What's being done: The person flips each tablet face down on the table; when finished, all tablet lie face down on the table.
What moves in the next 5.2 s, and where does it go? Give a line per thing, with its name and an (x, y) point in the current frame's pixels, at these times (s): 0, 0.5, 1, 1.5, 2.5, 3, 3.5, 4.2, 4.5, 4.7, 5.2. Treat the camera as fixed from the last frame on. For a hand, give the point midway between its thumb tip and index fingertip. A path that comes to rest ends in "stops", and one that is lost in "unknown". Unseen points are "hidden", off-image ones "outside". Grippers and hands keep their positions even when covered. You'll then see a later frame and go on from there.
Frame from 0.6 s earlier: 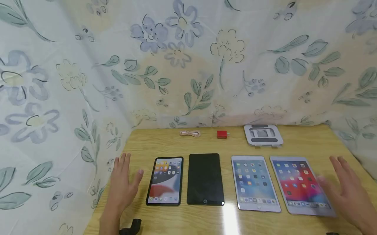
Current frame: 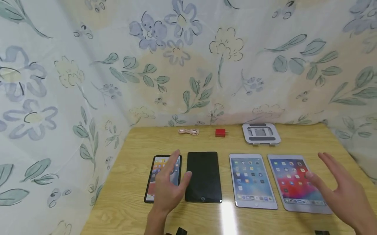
large gold tablet with red wallpaper: (298, 183) (298, 183) (298, 183) (288, 182) (288, 177) (294, 176) (283, 175) (265, 172) (270, 179) (275, 182) (279, 181)
white and gold tablet with blue wallpaper: (252, 180) (252, 180) (252, 180) (246, 179) (238, 179) stops
left hand: (186, 161) (247, 166) (281, 184) (278, 186) (277, 182) (293, 169) (295, 161) (265, 151) (259, 156) (259, 160) (264, 162)
right hand: (318, 162) (313, 163) (311, 171) (302, 171) (306, 162) (316, 160) (298, 156) (273, 160) (284, 167) (289, 168) (296, 165)

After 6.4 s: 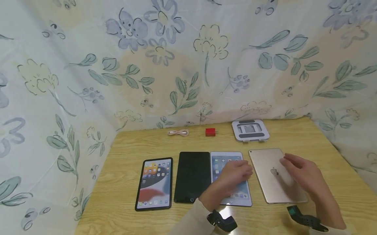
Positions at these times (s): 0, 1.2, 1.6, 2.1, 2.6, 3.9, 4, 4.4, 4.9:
white and gold tablet with blue wallpaper: (230, 178) (228, 176) (230, 175) (233, 174) (235, 170) (246, 175) (246, 176) (238, 178) (230, 179)
left hand: (254, 168) (214, 167) (223, 172) (225, 173) (227, 172) (257, 154) (254, 153) (241, 154) (225, 159)
right hand: (286, 156) (242, 161) (245, 160) (246, 159) (247, 154) (254, 152) (250, 152) (237, 155) (236, 164)

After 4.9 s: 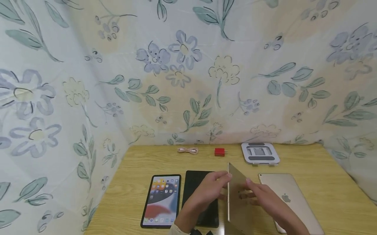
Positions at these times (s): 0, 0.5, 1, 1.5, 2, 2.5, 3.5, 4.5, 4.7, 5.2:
dark gray tablet with black screen: (200, 197) (200, 197) (200, 197) (200, 197) (200, 197) (200, 197) (203, 196) (215, 195) (214, 195) (217, 194)
left hand: (235, 176) (229, 182) (232, 189) (230, 191) (228, 188) (200, 180) (192, 188) (218, 180) (226, 181) (221, 175)
right hand: (246, 183) (251, 188) (256, 183) (257, 181) (254, 178) (226, 175) (218, 184) (229, 173) (229, 172) (223, 169)

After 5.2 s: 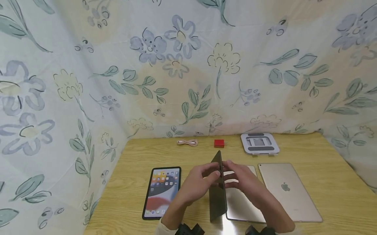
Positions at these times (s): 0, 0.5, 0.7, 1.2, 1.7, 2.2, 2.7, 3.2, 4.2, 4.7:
dark gray tablet with black screen: (218, 187) (207, 185) (205, 186) (200, 187) (198, 187) (200, 188) (202, 190) (204, 191) stops
left hand: (222, 168) (210, 165) (204, 165) (193, 166) (191, 168) (191, 172) (191, 176) (192, 181) (187, 178) (157, 177)
right hand: (223, 162) (212, 164) (209, 167) (211, 177) (212, 176) (214, 175) (215, 174) (216, 175) (215, 173) (197, 175)

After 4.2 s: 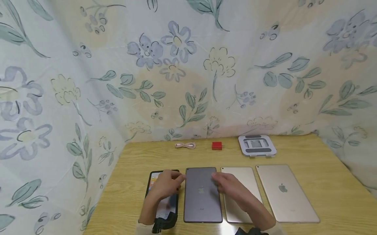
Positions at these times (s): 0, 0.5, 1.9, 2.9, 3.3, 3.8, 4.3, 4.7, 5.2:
small gray tablet with black bezel: (160, 196) (160, 196) (163, 194) (178, 191) (179, 190) (167, 190) (161, 193) stops
left hand: (185, 181) (154, 180) (151, 186) (189, 173) (185, 170) (168, 165) (156, 170) (149, 176) (151, 181)
right hand: (212, 175) (195, 178) (182, 181) (192, 173) (186, 173) (174, 169) (176, 184) stops

